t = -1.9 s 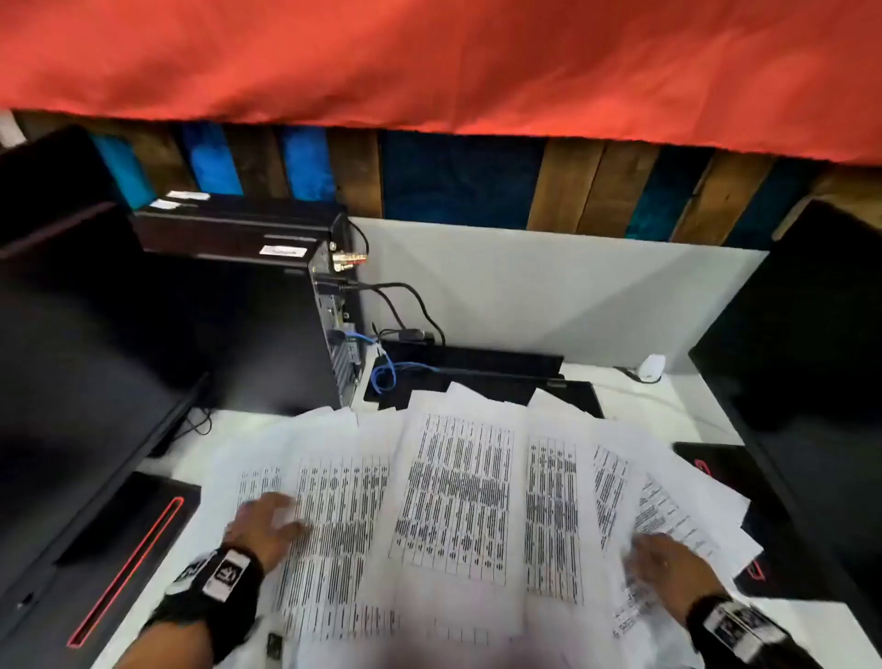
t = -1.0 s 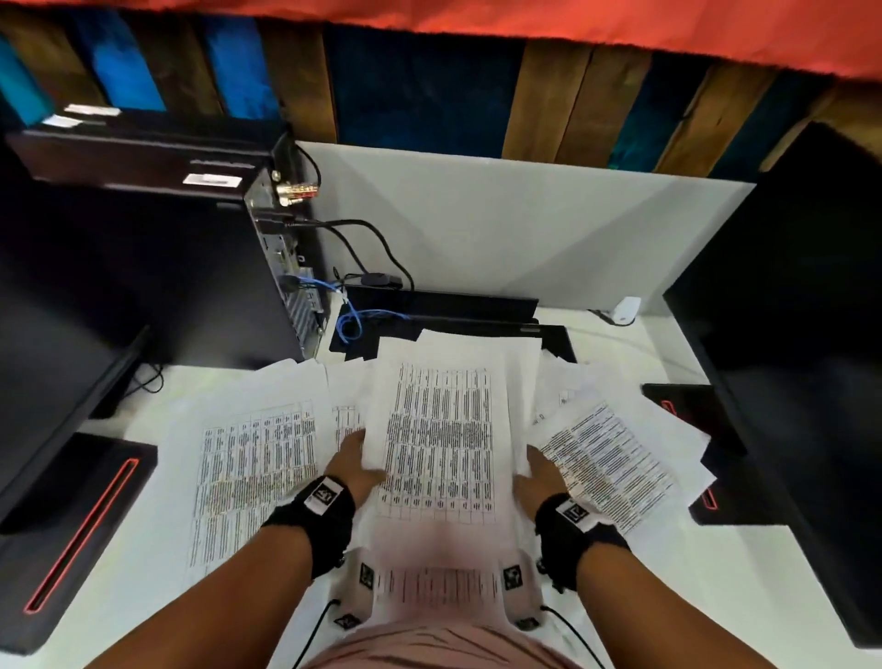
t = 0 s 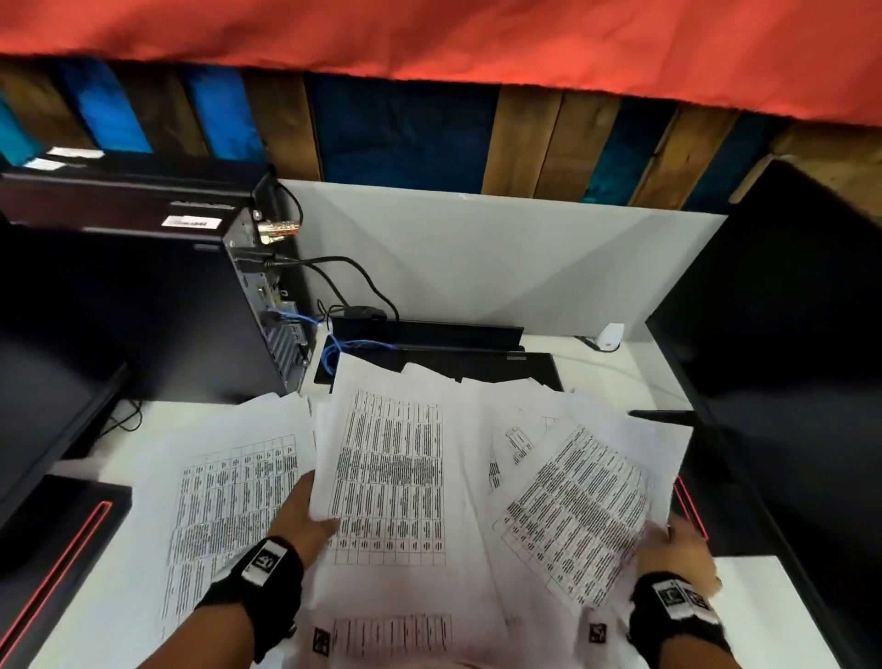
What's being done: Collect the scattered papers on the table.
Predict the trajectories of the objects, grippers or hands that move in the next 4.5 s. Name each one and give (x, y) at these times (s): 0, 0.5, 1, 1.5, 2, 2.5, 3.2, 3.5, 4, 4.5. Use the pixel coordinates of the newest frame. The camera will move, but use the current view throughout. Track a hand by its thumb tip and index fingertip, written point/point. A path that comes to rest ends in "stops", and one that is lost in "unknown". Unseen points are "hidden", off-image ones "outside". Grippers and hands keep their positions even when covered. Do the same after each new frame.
stack of printed white papers: (394, 486) (391, 495) (413, 497) (403, 510) (435, 509) (449, 509) (454, 509) (451, 511) (432, 469) (416, 512)
left hand: (336, 526)/(326, 476) (333, 531)/(317, 481) (341, 488)/(327, 481) (337, 536)/(318, 502) (279, 510)/(269, 496) (233, 564)/(134, 582) (179, 455)/(157, 455) (186, 315)/(152, 342) (314, 349)/(312, 338) (344, 522)/(327, 494)
right hand: (653, 527)/(663, 520) (741, 378)/(735, 337) (523, 445)/(524, 426) (513, 485)/(530, 485) (478, 527)/(496, 507) (496, 528)/(514, 502) (493, 526)/(509, 505) (495, 525)/(510, 505) (516, 508)/(531, 494) (538, 494)/(540, 494)

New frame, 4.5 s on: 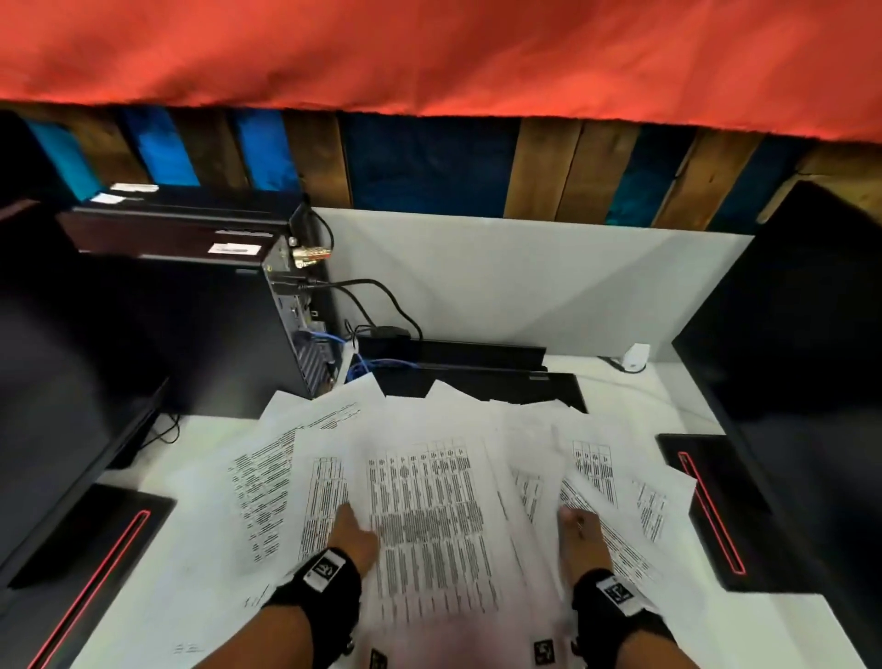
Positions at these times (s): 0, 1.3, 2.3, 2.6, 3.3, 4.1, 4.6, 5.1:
stack of printed white papers: (438, 531) (448, 546) (429, 548) (425, 548) (419, 550) (426, 540) (437, 538) (436, 551)
left hand: (367, 539)/(351, 510) (350, 516)/(338, 520) (373, 549)/(352, 531) (372, 553)/(350, 534) (376, 553)/(356, 528) (370, 533)/(355, 515) (378, 555)/(367, 521) (391, 544)/(376, 519)
right hand: (561, 517)/(564, 517) (531, 544)/(534, 522) (556, 543)/(592, 523) (522, 553)/(584, 500) (626, 414)/(627, 394) (533, 523)/(525, 530) (526, 495)/(517, 500) (526, 507)/(516, 518)

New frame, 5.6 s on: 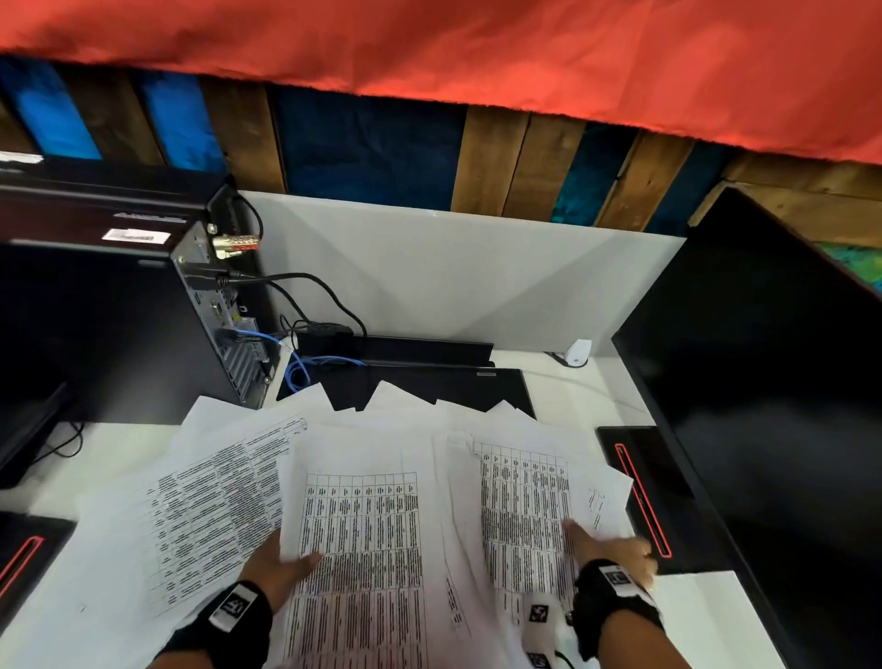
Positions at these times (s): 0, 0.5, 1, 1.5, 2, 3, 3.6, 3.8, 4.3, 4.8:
stack of printed white papers: (369, 559) (367, 560) (392, 539) (380, 553) (376, 553) (376, 554) (388, 542) (382, 542) (382, 542) (395, 534)
left hand: (321, 558)/(304, 538) (326, 565)/(302, 528) (307, 507)/(293, 514) (311, 551)/(309, 543) (313, 567)/(292, 538) (318, 566)/(296, 526) (316, 544)/(296, 525) (332, 532)/(309, 513) (357, 558)/(308, 508) (349, 559)/(318, 510)
right hand: (559, 525)/(627, 551) (585, 454)/(593, 448) (458, 493)/(468, 464) (475, 531)/(481, 534) (510, 513)/(560, 498) (619, 382)/(630, 361) (476, 500)/(486, 501) (458, 511)/(454, 504) (461, 494)/(454, 474) (443, 512)/(494, 493)

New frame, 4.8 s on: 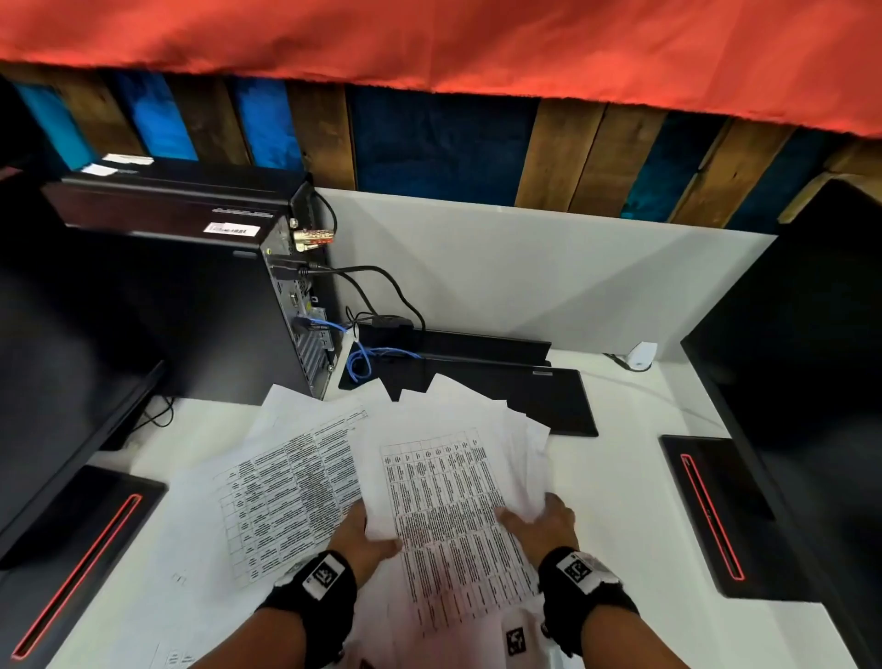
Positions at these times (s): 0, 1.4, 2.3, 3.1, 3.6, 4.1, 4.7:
stack of printed white papers: (449, 524) (463, 523) (472, 523) (461, 517) (472, 532) (473, 539) (468, 549)
left hand: (405, 544)/(376, 494) (307, 486)/(277, 472) (286, 393)/(273, 403) (393, 486)/(364, 463) (352, 484)/(366, 484) (370, 471)/(387, 470) (269, 567)/(268, 496)
right hand: (497, 508)/(549, 494) (513, 539)/(547, 542) (516, 533)/(570, 538) (539, 499)/(555, 525) (534, 550)/(548, 539) (518, 554)/(552, 543) (524, 546)/(551, 570)

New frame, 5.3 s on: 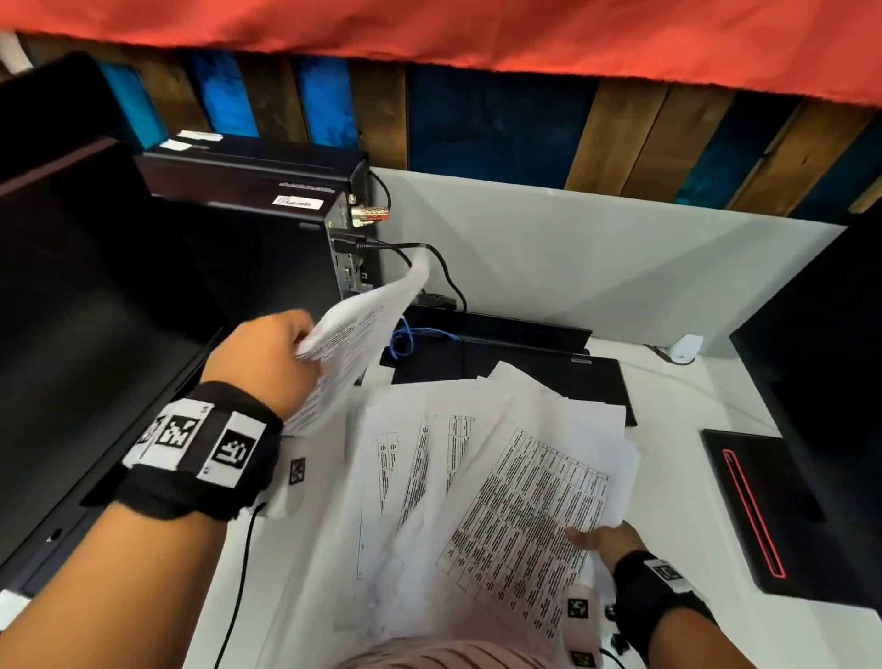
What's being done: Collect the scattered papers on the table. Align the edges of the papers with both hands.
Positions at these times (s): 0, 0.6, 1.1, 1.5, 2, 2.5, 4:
stack of printed white papers: (510, 524) (498, 498) (504, 494) (508, 485) (512, 491) (505, 503) (546, 368)
left hand: (318, 361)/(313, 355) (438, 489)/(396, 468) (382, 466)/(329, 460) (382, 476)/(379, 453) (385, 465)/(369, 441) (379, 464)/(360, 458) (449, 406)/(433, 375)
right hand: (570, 535)/(593, 542) (577, 526)/(585, 525) (569, 521)/(588, 523) (570, 501)/(588, 498) (565, 520)/(572, 501) (553, 514)/(589, 487) (596, 428)/(633, 442)

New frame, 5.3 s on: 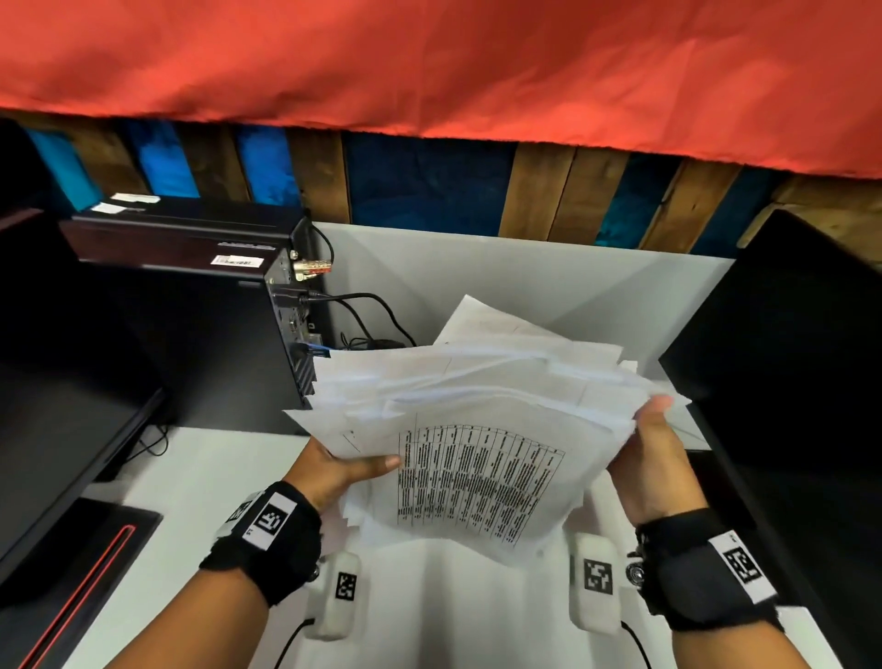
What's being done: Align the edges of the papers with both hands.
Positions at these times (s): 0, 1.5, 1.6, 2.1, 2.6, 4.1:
stack of printed white papers: (475, 441) (474, 433) (479, 435) (475, 439) (464, 439) (450, 498)
left hand: (406, 467)/(390, 420) (406, 441)/(392, 409) (407, 444)/(396, 409) (403, 450)/(391, 412) (395, 441)/(389, 416) (383, 510)/(377, 476)
right hand: (649, 384)/(595, 376) (627, 384)/(619, 380) (658, 374)/(648, 378) (656, 362)/(639, 344) (624, 369)/(640, 350) (489, 520)/(522, 477)

